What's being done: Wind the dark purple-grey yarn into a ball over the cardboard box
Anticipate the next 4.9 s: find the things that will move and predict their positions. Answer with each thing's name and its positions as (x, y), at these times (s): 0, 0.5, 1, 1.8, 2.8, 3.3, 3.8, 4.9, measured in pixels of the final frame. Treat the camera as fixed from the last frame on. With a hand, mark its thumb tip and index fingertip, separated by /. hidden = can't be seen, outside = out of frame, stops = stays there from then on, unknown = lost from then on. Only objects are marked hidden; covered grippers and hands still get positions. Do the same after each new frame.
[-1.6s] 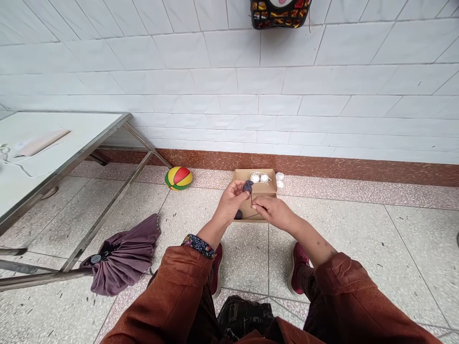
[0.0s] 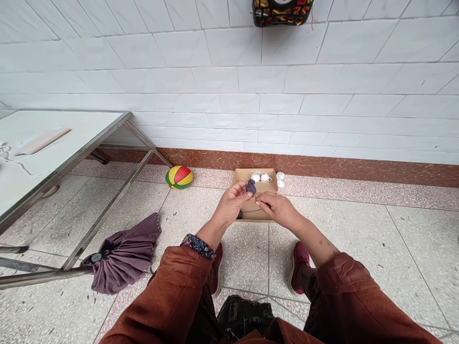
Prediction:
small dark purple-grey yarn ball: (251, 187) (265, 203) (251, 189) (252, 191) (249, 188) (264, 206) (255, 193) (261, 206)
left hand: (253, 194)/(251, 183) (265, 212)/(264, 203) (254, 196)/(252, 187) (254, 196)/(252, 187) (253, 196)/(250, 188) (263, 214)/(261, 208) (256, 202)/(257, 193) (264, 210)/(264, 201)
right hand: (258, 203)/(256, 205) (267, 190)/(266, 194) (256, 205)/(254, 207) (260, 199)/(257, 201) (257, 202)/(257, 206) (264, 196)/(263, 201) (261, 201)/(260, 205) (265, 200)/(264, 202)

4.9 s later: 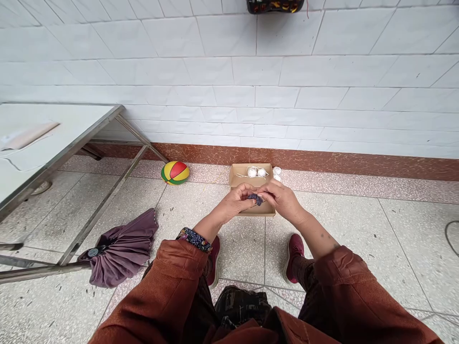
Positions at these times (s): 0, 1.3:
small dark purple-grey yarn ball: (255, 199) (249, 219)
left hand: (258, 202)/(258, 194) (250, 223)/(244, 218)
right hand: (259, 193)/(258, 195) (257, 229)/(252, 232)

